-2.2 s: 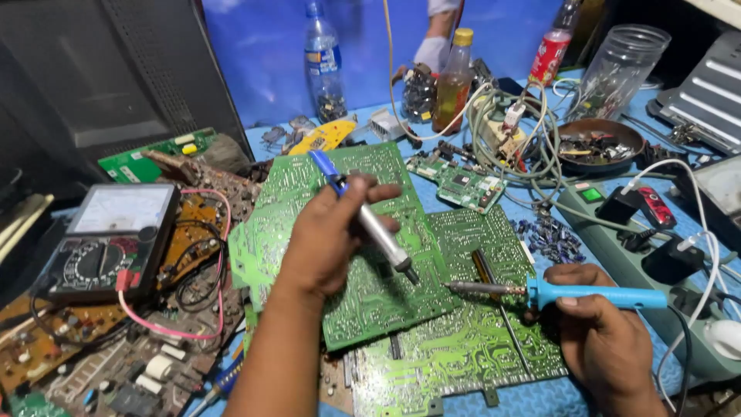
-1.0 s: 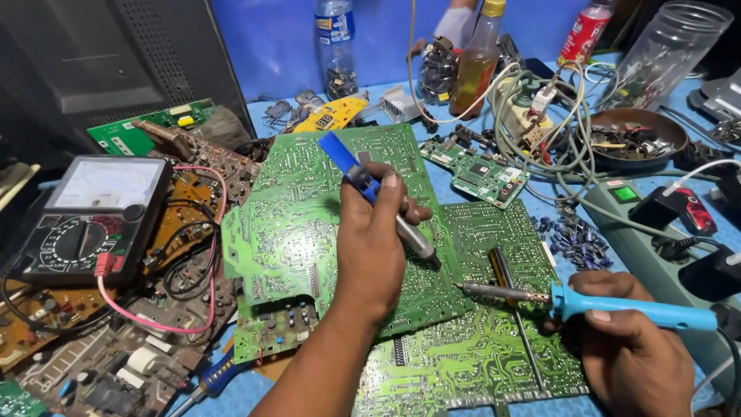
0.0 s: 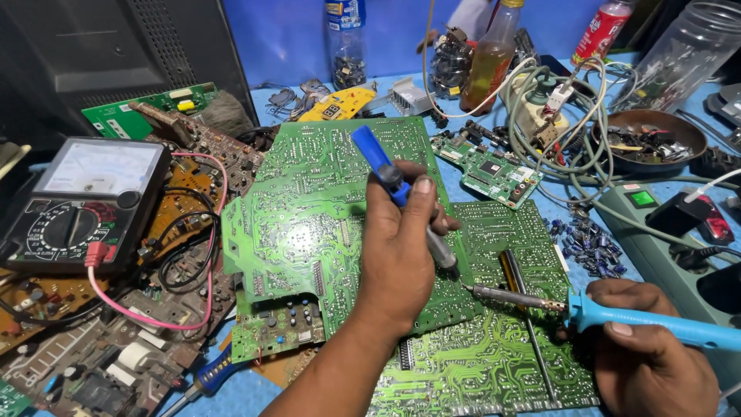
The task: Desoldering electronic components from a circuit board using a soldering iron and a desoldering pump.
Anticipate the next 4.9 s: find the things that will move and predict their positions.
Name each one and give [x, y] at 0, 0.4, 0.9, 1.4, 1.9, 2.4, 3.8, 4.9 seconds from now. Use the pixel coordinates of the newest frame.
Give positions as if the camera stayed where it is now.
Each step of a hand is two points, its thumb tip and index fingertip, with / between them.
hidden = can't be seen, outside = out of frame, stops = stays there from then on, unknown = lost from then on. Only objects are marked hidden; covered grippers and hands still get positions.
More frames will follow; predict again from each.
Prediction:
blue and silver desoldering pump: [406, 203] [424, 208] [488, 230] [386, 213] [387, 215] [388, 215] [334, 200] [430, 208]
left hand: [424, 186]/[423, 175] [449, 200]/[447, 186] [519, 250]/[512, 225] [383, 192]/[384, 178] [384, 193]/[387, 179] [385, 193]/[388, 180] [291, 146]/[330, 161] [454, 204]/[452, 181]

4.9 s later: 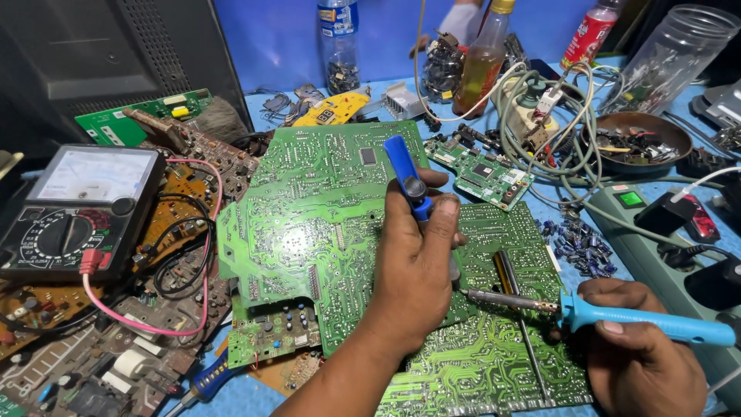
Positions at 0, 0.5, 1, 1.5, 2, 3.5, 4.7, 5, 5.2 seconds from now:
blue and silver desoldering pump: [423, 210] [479, 225] [390, 215] [387, 218] [388, 220] [367, 189] [360, 202] [414, 213] [412, 214]
left hand: [447, 205]/[444, 182] [512, 240]/[507, 208] [392, 191]/[398, 187] [379, 194]/[381, 181] [382, 195]/[385, 184] [377, 173]/[375, 138] [338, 163]/[369, 164] [436, 196]/[432, 176] [431, 196]/[428, 178]

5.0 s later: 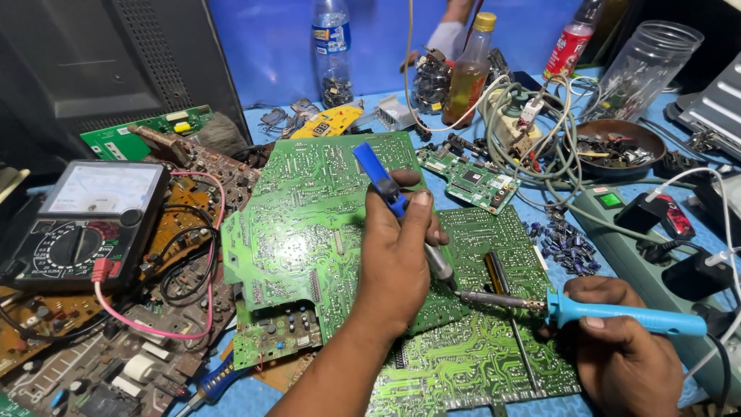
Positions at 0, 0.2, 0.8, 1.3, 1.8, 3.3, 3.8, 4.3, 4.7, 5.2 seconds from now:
blue and silver desoldering pump: [405, 215] [403, 217] [423, 219] [493, 245] [369, 222] hidden [353, 298] [352, 309] stops
soldering iron with light blue handle: [571, 309] [572, 309] [571, 309] [570, 312] [590, 305] [591, 313] [606, 346] [602, 364] [604, 367] [592, 354]
left hand: [425, 199]/[420, 181] [421, 199]/[417, 184] [451, 213]/[446, 192] [514, 262]/[513, 226] [375, 202]/[372, 188] unknown
right hand: [595, 323]/[582, 306] [597, 324]/[581, 303] [594, 319]/[581, 301] [594, 324]/[588, 306] [617, 318]/[601, 300] [607, 318]/[600, 299] [610, 343]/[600, 328] [607, 365]/[601, 348] [616, 372]/[615, 343] [601, 364]/[600, 340]

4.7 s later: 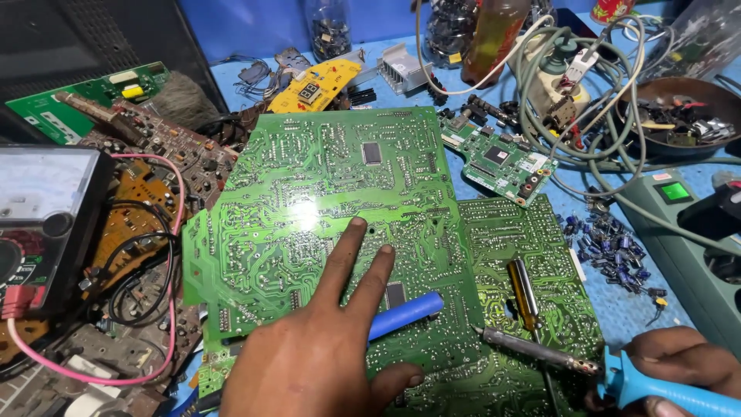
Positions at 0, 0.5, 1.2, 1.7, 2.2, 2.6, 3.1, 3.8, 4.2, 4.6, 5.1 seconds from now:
blue and silver desoldering pump: [344, 339] [345, 337] [347, 336] [349, 333] [337, 337] [315, 243] [397, 257] [451, 295] [508, 343] [521, 342] [350, 322]
soldering iron with light blue handle: [638, 383] [633, 383] [630, 391] stops
left hand: [416, 378]/[387, 254] [420, 379]/[390, 252] [423, 384]/[388, 256] [424, 385]/[388, 258] [431, 363]/[389, 239] [337, 216]/[336, 180] [422, 237]/[415, 222] [490, 286]/[477, 260] [567, 358]/[539, 324] [572, 360]/[556, 332] [290, 234]/[363, 314]
right hand: [651, 391]/[654, 359] [643, 396]/[645, 368] [648, 406]/[645, 382] outside/[645, 390] outside/[644, 394] [657, 416]/[649, 386] [659, 416]/[648, 391] outside/[653, 398] [655, 414]/[649, 395] outside/[655, 401] [655, 415]/[651, 394]

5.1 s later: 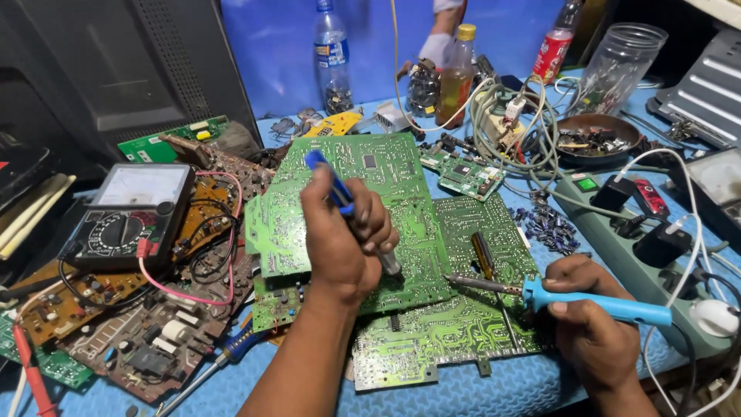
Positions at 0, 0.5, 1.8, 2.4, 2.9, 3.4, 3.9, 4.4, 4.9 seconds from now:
blue and silver desoldering pump: [353, 217] [401, 209] [402, 215] [352, 213] [346, 211] stops
soldering iron with light blue handle: [548, 298] [548, 297] [545, 300] [560, 289] [560, 291] [559, 291] [557, 284] [542, 282] [539, 283]
left hand: [322, 167]/[360, 212] [420, 199]/[414, 180] [419, 200]/[423, 188] [345, 190]/[344, 187] stops
right hand: [561, 307]/[559, 296] [563, 308]/[559, 295] [559, 307]/[557, 293] [577, 298]/[568, 285] [574, 290]/[569, 282] [571, 290]/[564, 288] [568, 287]/[563, 280] [548, 283]/[548, 272] [545, 284]/[546, 273]

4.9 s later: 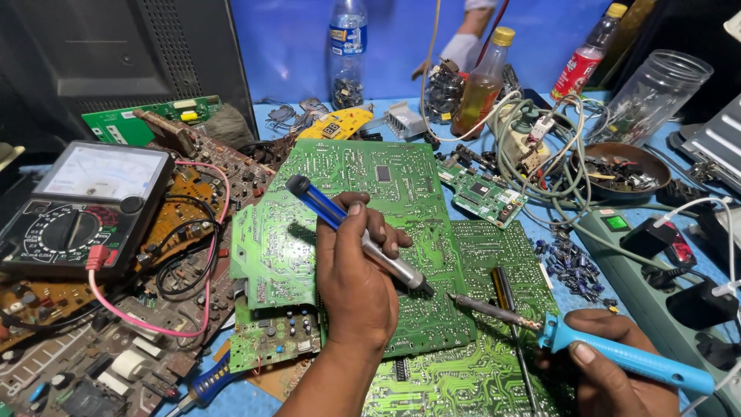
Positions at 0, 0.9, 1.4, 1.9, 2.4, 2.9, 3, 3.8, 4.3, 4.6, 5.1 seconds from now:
blue and silver desoldering pump: [360, 235] [359, 236] [360, 239] [328, 239] [338, 243] [367, 213] [366, 211] [353, 230] [366, 182] [373, 201] [374, 205]
left hand: [357, 212]/[363, 204] [358, 212]/[364, 203] [313, 197]/[367, 216] [288, 195]/[319, 200] [310, 204]/[322, 198] [387, 202]/[386, 171] [370, 193]/[384, 169] [342, 186]/[350, 166] [386, 157]/[385, 131] [388, 180]/[392, 173] [394, 191]/[392, 188]
right hand: [577, 341]/[576, 326] [578, 341]/[579, 331] [576, 341]/[575, 325] [576, 340]/[568, 328] [577, 344]/[568, 330] [577, 343]/[569, 326] [574, 341]/[570, 328] [579, 353]/[571, 335] [571, 341]/[564, 332] [574, 348]/[568, 339] [581, 349]/[576, 330]

